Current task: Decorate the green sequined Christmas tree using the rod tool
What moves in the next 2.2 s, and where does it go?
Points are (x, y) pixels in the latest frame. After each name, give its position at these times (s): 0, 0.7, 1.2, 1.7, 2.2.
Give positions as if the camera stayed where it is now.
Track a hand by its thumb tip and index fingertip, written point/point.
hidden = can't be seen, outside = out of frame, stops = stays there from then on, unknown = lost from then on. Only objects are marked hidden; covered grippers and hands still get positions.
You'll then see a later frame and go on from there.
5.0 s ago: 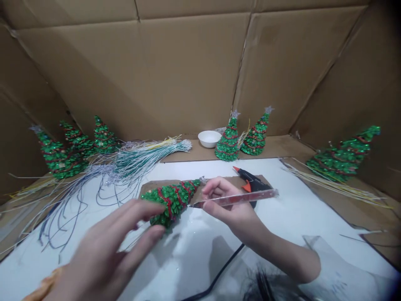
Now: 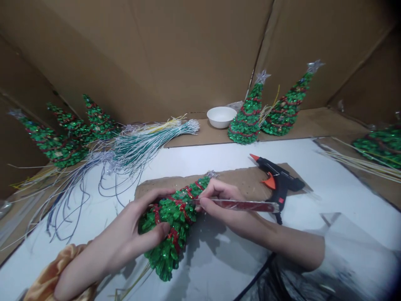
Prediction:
long reddish rod tool: (237, 205) (235, 243) (242, 240) (227, 233) (219, 235)
right hand: (200, 198)/(204, 204) (200, 211)/(201, 220) (205, 206)/(198, 208) (199, 198)/(191, 201) (195, 199)/(192, 203)

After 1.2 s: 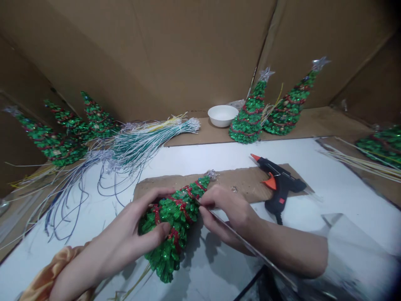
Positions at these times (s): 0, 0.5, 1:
green sequined Christmas tree: (175, 221) (172, 224) (170, 227)
long reddish rod tool: (244, 242) (229, 235) (220, 237)
right hand: (206, 208)/(199, 209) (200, 199)/(192, 202) (196, 200)/(192, 204)

